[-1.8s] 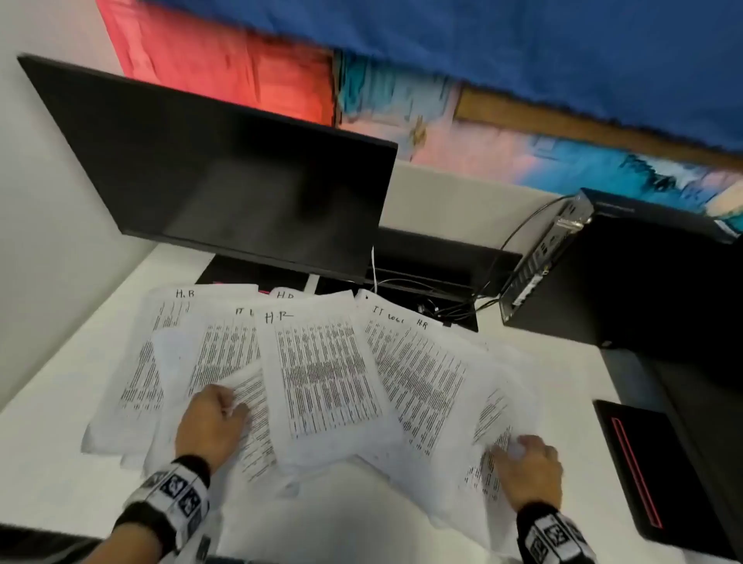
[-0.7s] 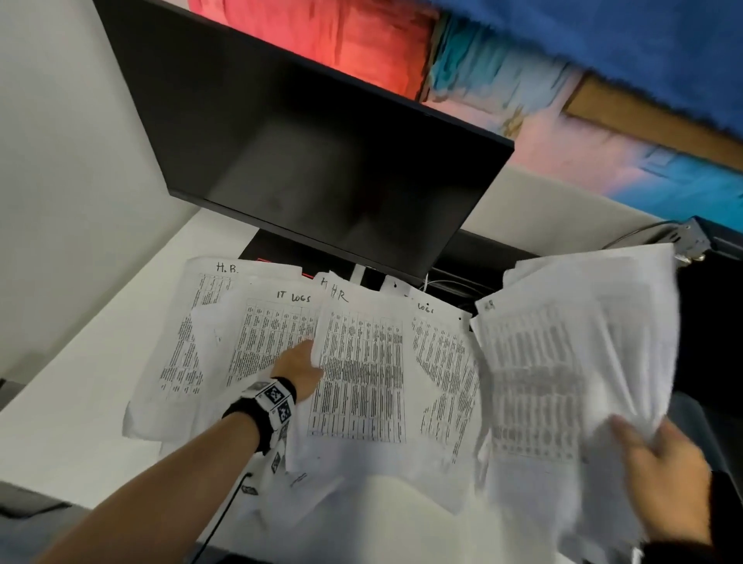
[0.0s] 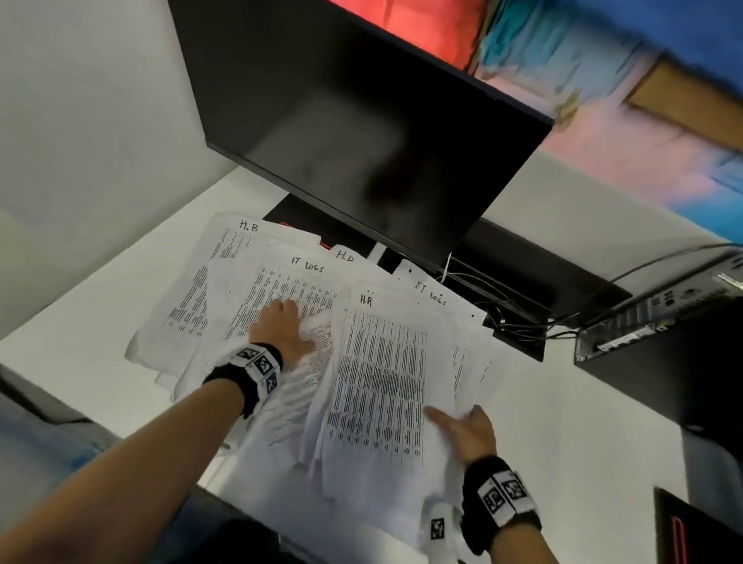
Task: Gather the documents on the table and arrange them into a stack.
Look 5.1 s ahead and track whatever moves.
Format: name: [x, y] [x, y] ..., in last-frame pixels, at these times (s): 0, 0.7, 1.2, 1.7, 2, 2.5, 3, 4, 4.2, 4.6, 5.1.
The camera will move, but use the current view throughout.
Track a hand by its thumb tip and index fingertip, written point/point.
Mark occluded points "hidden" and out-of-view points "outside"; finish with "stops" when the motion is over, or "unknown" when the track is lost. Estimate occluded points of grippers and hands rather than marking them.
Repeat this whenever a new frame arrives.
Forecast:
stack of printed documents: [354, 372] [366, 357] [370, 358] [368, 359] [376, 375] [457, 388] [423, 379] [402, 390] [408, 391] [391, 383] [389, 428]
left hand: [315, 346]/[294, 316] [341, 320]/[331, 314] [323, 311]/[306, 304] [239, 312]/[177, 295] [275, 329]/[243, 303] [308, 333]/[280, 307] [334, 336]/[305, 334] [333, 348]/[326, 335] [346, 354]/[348, 350] [301, 327]/[313, 322] [287, 263]/[301, 241]
right hand: [427, 411]/[455, 410] [454, 396]/[470, 401] [447, 401]/[464, 404] [465, 415]/[462, 413] [452, 426]/[450, 423] [577, 438]/[573, 429] [481, 419]/[481, 414] [446, 420]/[453, 419] [447, 421]/[458, 424] [444, 423]/[457, 430] [441, 430]/[451, 428]

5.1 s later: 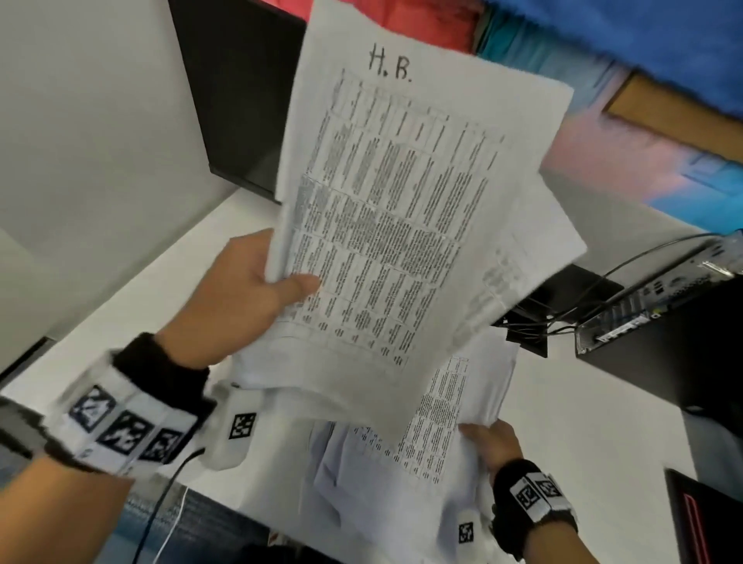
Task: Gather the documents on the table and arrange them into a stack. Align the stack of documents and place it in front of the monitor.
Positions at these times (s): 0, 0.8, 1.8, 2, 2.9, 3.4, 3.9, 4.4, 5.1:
stack of printed documents: [418, 430] [426, 418] [464, 300] [437, 310] [443, 291] [452, 292] [426, 334] [424, 335] [418, 320]
left hand: [322, 277]/[335, 255] [385, 401]/[371, 387] [424, 292]/[387, 214] [403, 283]/[380, 224] [341, 259]/[337, 249] [357, 275]/[344, 251] [355, 231]/[335, 243] [343, 232]/[346, 253] [344, 230]/[336, 244]
right hand: [461, 431]/[468, 428] [459, 432]/[469, 428] [482, 341]/[506, 310] [469, 343]/[490, 312] [506, 350]/[500, 331] [510, 345]/[522, 320] [492, 371]/[514, 338] [481, 374]/[491, 347] [513, 314]/[523, 308]

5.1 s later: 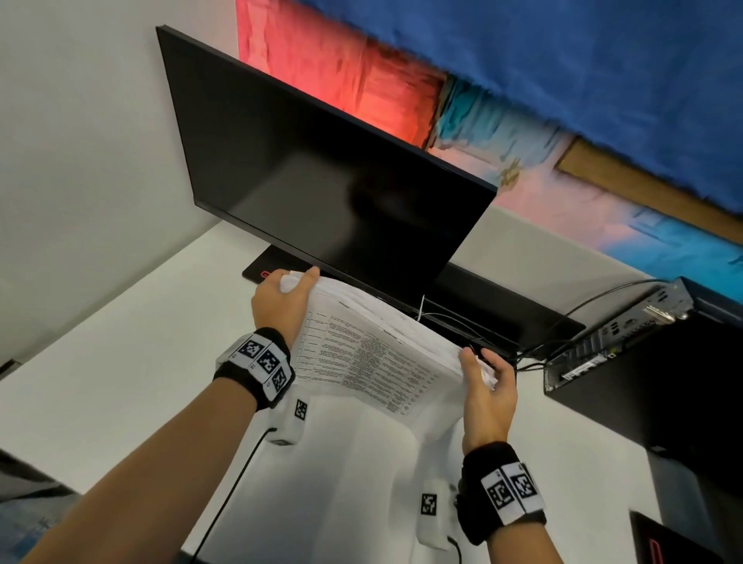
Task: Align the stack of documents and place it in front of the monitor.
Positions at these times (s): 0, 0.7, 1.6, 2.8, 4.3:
stack of printed documents: [381, 355] [397, 349] [393, 352] [398, 346] [278, 332]
left hand: [313, 266]/[306, 279] [329, 313]/[314, 292] [329, 298]/[316, 305] [332, 326]/[313, 298] [222, 297]/[223, 302]
right hand: [470, 352]/[482, 346] [468, 387]/[479, 365] [451, 398]/[462, 371] [467, 380]/[474, 378] [319, 336]/[315, 322]

